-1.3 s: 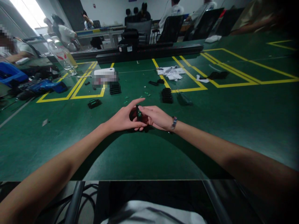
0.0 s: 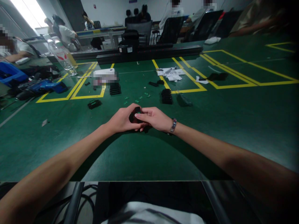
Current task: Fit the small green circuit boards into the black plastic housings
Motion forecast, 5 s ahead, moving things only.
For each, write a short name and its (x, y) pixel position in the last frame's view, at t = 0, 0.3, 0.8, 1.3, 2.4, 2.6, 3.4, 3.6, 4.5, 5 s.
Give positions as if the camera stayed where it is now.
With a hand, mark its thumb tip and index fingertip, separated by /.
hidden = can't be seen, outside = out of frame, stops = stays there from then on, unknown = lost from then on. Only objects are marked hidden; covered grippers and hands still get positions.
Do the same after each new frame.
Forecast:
left hand: (144, 125)/(141, 111) (144, 125)/(142, 111) (146, 124)/(143, 111) (146, 123)/(142, 111) (147, 122)/(141, 111) (146, 123)/(141, 111) (144, 127)/(146, 103) (144, 125)/(145, 105) (148, 127)/(146, 104) (149, 129)/(146, 106)
right hand: (134, 116)/(135, 119) (135, 115)/(135, 119) (135, 115)/(135, 118) (136, 113)/(136, 117) (137, 112)/(137, 117) (137, 112)/(137, 117) (137, 114)/(135, 119) (138, 112)/(136, 119) (138, 109)/(135, 116) (139, 108)/(135, 116)

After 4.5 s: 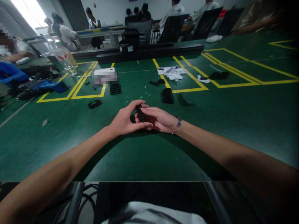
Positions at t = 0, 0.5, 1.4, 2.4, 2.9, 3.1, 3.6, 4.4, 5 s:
left hand: (149, 127)/(146, 103) (150, 129)/(147, 106) (151, 131)/(147, 109) (148, 128)/(148, 111) (149, 127)/(149, 110) (149, 126)/(150, 109) (150, 123)/(150, 108) stops
right hand: (139, 109)/(136, 116) (140, 108)/(136, 116) (138, 111)/(136, 120) (139, 111)/(137, 122) (138, 111)/(137, 122) (138, 111)/(137, 122) (139, 109)/(138, 120) (139, 109)/(138, 120) (139, 110)/(138, 122)

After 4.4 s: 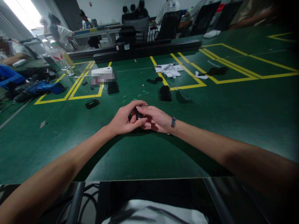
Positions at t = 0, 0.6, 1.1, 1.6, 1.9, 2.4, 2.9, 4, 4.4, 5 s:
left hand: (146, 122)/(147, 104) (146, 124)/(146, 105) (145, 123)/(147, 104) (144, 124)/(143, 99) (143, 123)/(142, 100) (143, 123)/(142, 101) (139, 118)/(144, 104) (139, 119)/(147, 105) (140, 118)/(145, 99) (144, 124)/(143, 101)
right hand: (136, 107)/(135, 118) (135, 108)/(135, 121) (136, 108)/(133, 117) (135, 111)/(131, 114) (134, 112)/(132, 115) (136, 111)/(132, 116) (136, 112)/(133, 115) (134, 118)/(134, 118) (135, 108)/(132, 115) (135, 107)/(132, 116)

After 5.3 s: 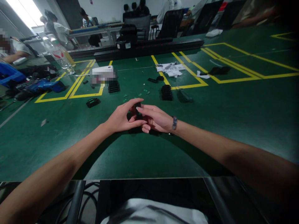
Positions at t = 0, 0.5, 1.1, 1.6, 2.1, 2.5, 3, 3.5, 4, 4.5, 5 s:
right hand: (136, 109)/(133, 111) (136, 110)/(136, 111) (136, 110)/(134, 110) (136, 111)/(133, 110) (135, 111)/(133, 107) (135, 111)/(133, 107) (135, 111)/(135, 108) (136, 110)/(135, 108) (136, 110)/(134, 108) (136, 111)/(132, 104) (136, 111)/(134, 106)

